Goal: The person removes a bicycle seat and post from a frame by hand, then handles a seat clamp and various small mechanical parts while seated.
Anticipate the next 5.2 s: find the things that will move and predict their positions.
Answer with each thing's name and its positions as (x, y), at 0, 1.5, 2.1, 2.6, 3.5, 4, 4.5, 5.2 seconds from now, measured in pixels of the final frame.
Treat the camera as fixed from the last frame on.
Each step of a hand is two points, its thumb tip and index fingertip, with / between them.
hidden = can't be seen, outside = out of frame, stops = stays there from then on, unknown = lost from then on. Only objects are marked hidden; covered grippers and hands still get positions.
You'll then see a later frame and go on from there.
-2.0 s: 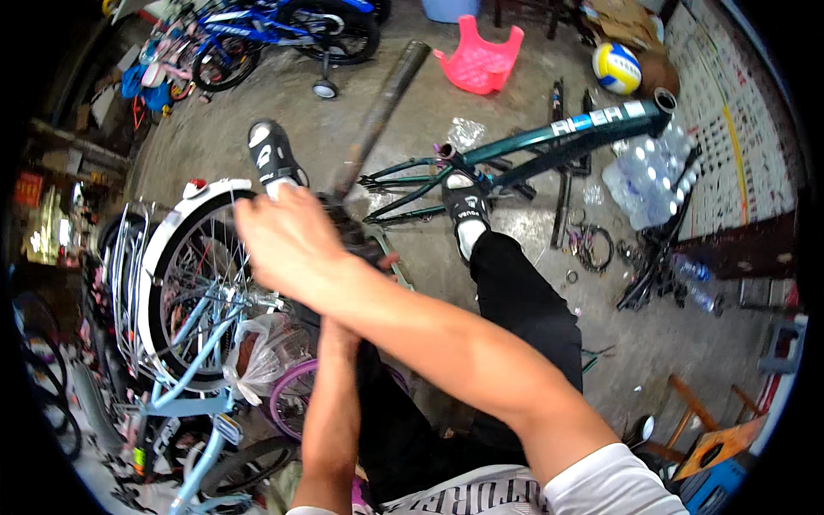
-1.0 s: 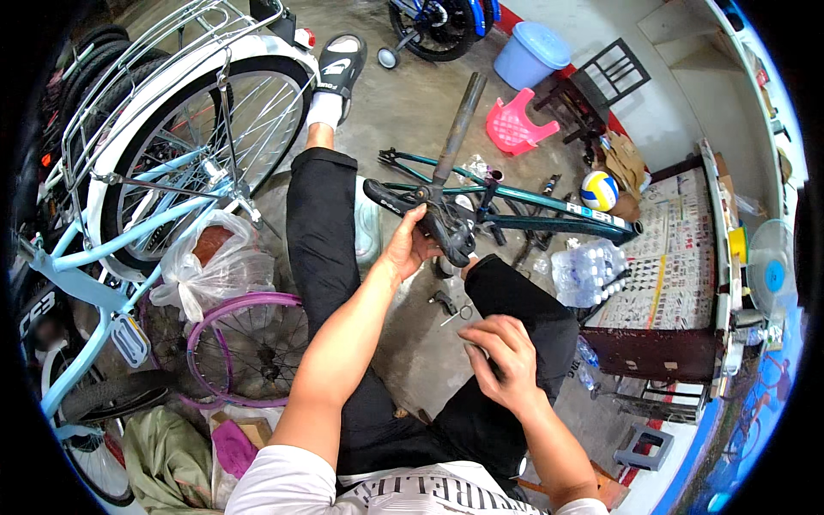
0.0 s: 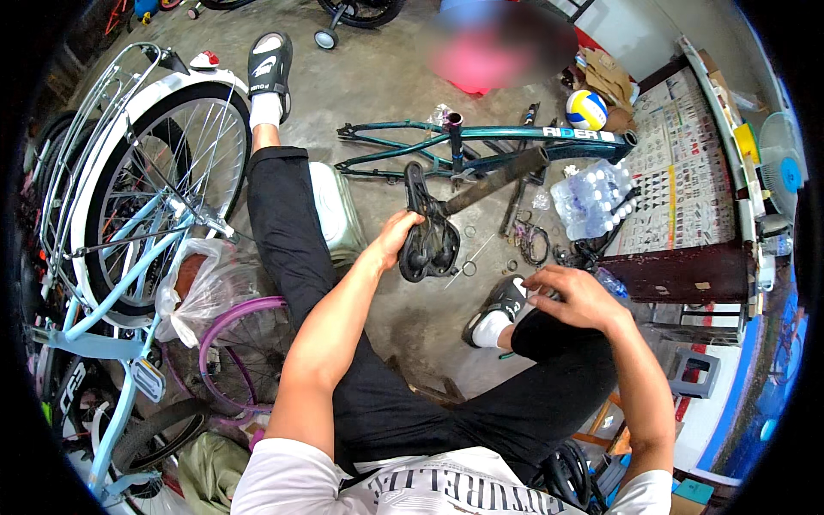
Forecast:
black bicycle saddle with seat post: (440, 216) (461, 192) stops
teal RIDER bicycle frame: (496, 142) (487, 140) (515, 148) (507, 150) stops
purple quick-release lever with bolt: hidden (436, 120) (446, 136) (445, 137) (445, 137) (443, 133) (453, 139) (441, 133)
left hand: (420, 217)/(426, 220) (439, 119)/(445, 137) (451, 139)/(448, 151) (456, 139)/(447, 153) (448, 141)/(441, 145) (443, 132)/(452, 144) (464, 143)/(465, 140) (450, 140)/(438, 132)
right hand: (536, 301)/(533, 287) (504, 263)/(504, 248) (484, 108)/(483, 110) (436, 114)/(444, 126) (437, 110)/(439, 122) (437, 112)/(434, 122) stops

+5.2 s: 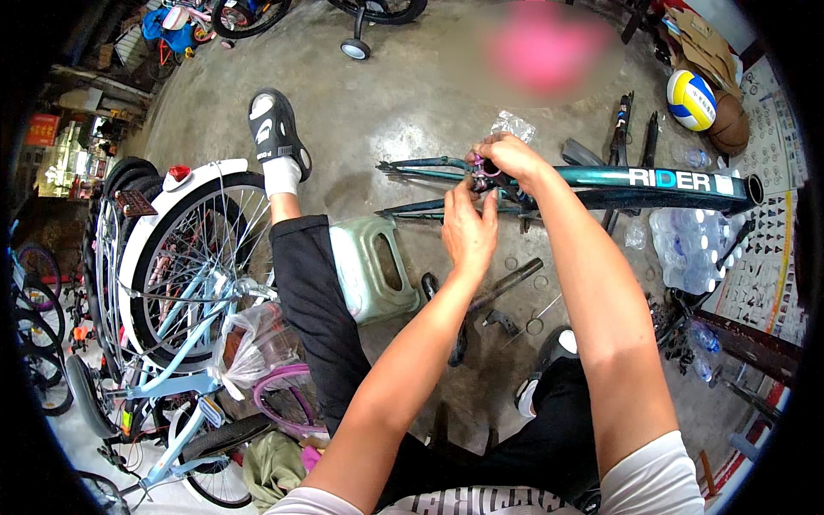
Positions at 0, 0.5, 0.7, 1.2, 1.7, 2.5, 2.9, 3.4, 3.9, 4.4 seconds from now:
purple quick-release lever with bolt: (478, 182) (490, 191) (476, 182) (479, 177) (475, 179) (490, 193) (481, 199) stops
left hand: (489, 192)/(474, 180) (474, 185)/(494, 180) (475, 189)/(463, 161) (483, 187)/(470, 165) (479, 176)/(467, 173) (484, 183)/(484, 188) (472, 173)/(487, 183) (479, 175)/(488, 181) stops
right hand: (474, 150)/(469, 159) (475, 148)/(469, 158) (476, 149)/(469, 158) (476, 148)/(469, 155) (474, 147)/(469, 157) (475, 147)/(469, 155) (467, 149)/(468, 151) (472, 150)/(469, 142) stops

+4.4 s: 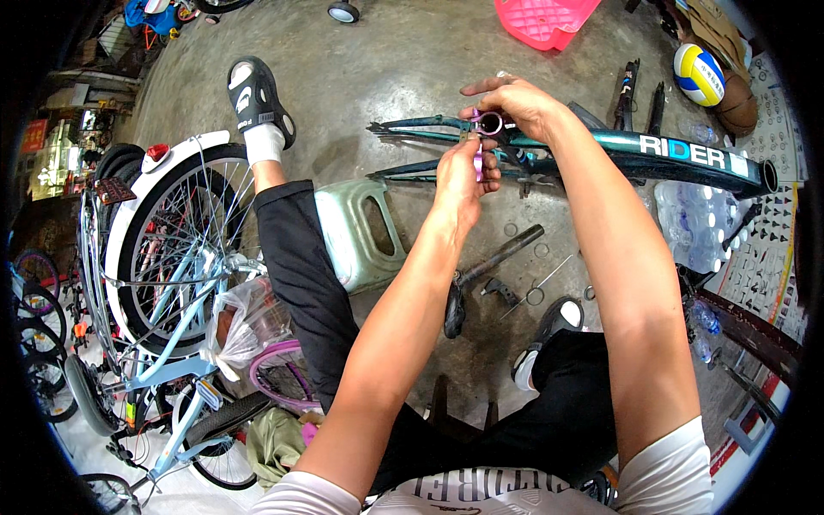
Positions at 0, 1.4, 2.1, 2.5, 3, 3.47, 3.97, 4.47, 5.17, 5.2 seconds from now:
teal RIDER bicycle frame: (600, 147) (602, 148) (602, 148) (600, 147) (599, 148) (608, 150) (613, 148) (607, 154) (573, 136) (573, 136)
purple seat clamp collar: (489, 122) (490, 122) (490, 122) (487, 123) (487, 125) (492, 124) (489, 116) (495, 111) (504, 40) (511, 30)
purple quick-release lever with bolt: (479, 161) (479, 158) (478, 156) (476, 157) (477, 159) (481, 161) (476, 148) (432, 238) (446, 244) (446, 244)
left hand: (473, 135)/(492, 145) (475, 134)/(492, 146) (475, 132)/(492, 145) (474, 133)/(491, 145) (475, 133)/(492, 146) (477, 137)/(494, 151) (475, 150)/(489, 167) (430, 240)/(439, 253) (443, 248)/(451, 259) (443, 249)/(451, 260)
right hand: (468, 103)/(464, 99) (462, 100)/(462, 97) (466, 99)/(465, 93) (466, 100)/(463, 90) (461, 110)/(464, 103) (481, 88)/(483, 85) (491, 138)/(488, 111) (493, 129)/(490, 105) (503, 45)/(497, 48) (513, 34)/(500, 39)

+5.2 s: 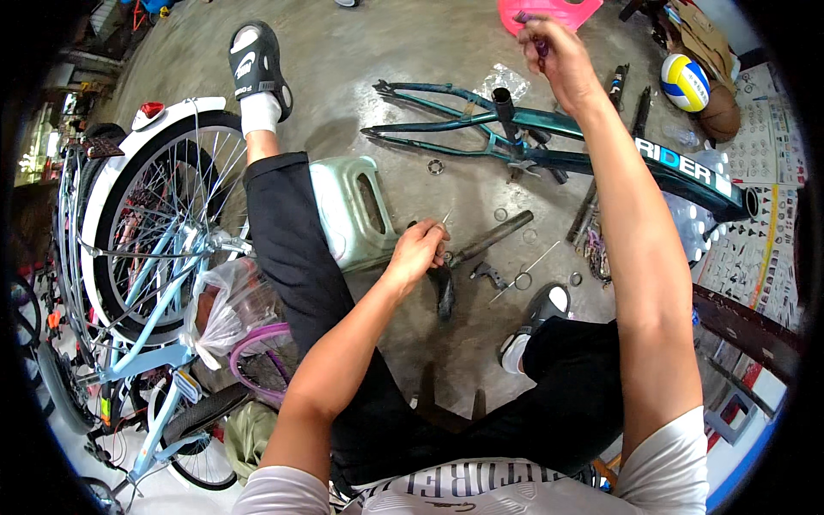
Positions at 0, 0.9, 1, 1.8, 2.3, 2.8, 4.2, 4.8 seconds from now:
purple seat clamp collar: (530, 21) (693, 368) (698, 367) (564, 369) (608, 267) hidden hidden hidden
purple quick-release lever with bolt: (443, 223) (448, 252) (469, 257) (465, 315) (468, 309) (571, 306) (521, 424) (535, 406)
left hand: (440, 227)/(447, 239) (455, 259)/(451, 254) (474, 262)/(472, 253) (463, 317)/(464, 320) (472, 308)/(473, 308) (571, 319)/(571, 302) (536, 420)/(538, 413) (535, 410)/(547, 385)
right hand: (532, 25)/(517, 28) (728, 376)/(705, 333) (731, 371)/(708, 329) (582, 361)/(575, 354) (619, 264)/(608, 258) (638, 323)/(633, 305) (551, 438)/(558, 414) (557, 424)/(559, 403)

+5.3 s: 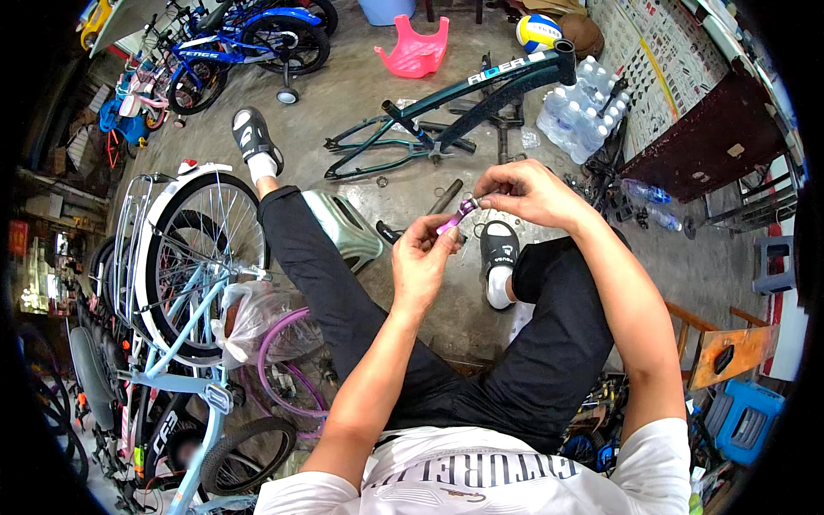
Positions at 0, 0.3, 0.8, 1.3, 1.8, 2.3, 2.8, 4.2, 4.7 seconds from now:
purple quick-release lever with bolt: (455, 219) (457, 218) (452, 221) (462, 223) (468, 225) (530, 152) hidden hidden hidden
left hand: (452, 230)/(452, 220) (446, 227)/(444, 220) (443, 223)/(444, 221) (450, 227)/(451, 225) (450, 230)/(450, 225) (437, 237)/(440, 233) (444, 274)/(446, 280) (445, 277)/(432, 275) (446, 243)/(441, 246)
right hand: (487, 207)/(481, 194) (485, 215)/(478, 200) (484, 214)/(478, 203) (486, 217)/(481, 205) (497, 212)/(487, 198) (541, 155)/(537, 146) (576, 243)/(576, 244) (444, 218)/(441, 194) (438, 218)/(435, 199)

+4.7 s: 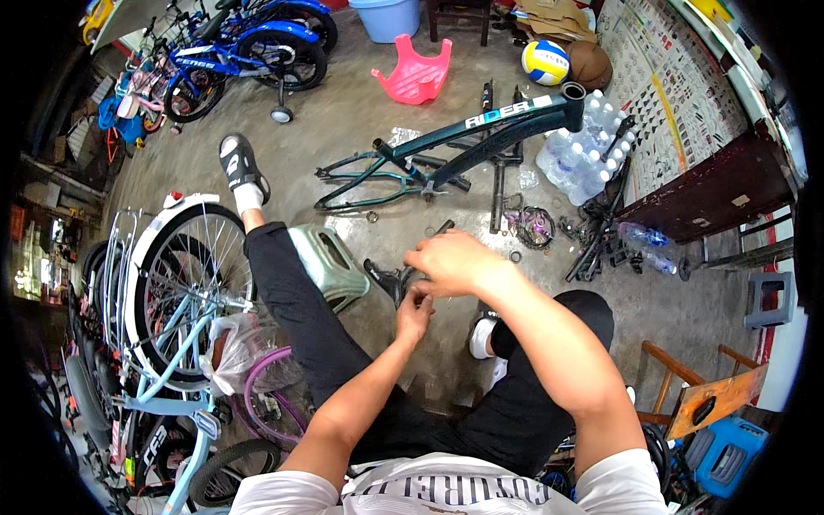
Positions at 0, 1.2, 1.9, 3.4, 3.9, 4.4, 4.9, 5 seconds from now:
teal RIDER bicycle frame: (438, 145) (402, 77) (362, 82) stops
small metal bearing ring: (372, 216) (372, 216) (372, 216) (372, 216) (372, 216) (372, 216) (402, 225) (432, 213)
left hand: (432, 292)/(427, 292) (372, 66)/(382, 73) (416, 235)/(402, 231) (476, 165)/(474, 159) (450, 331)/(444, 326) (388, 249)/(383, 231) (402, 228)/(390, 226) (432, 218)/(422, 215)
right hand: (422, 285)/(421, 263) (437, 140)/(439, 140) (455, 166)/(469, 165) (495, 158)/(507, 154) (510, 156)/(521, 156) (490, 192)/(505, 187) (529, 217)/(536, 214) (528, 208)/(535, 208)

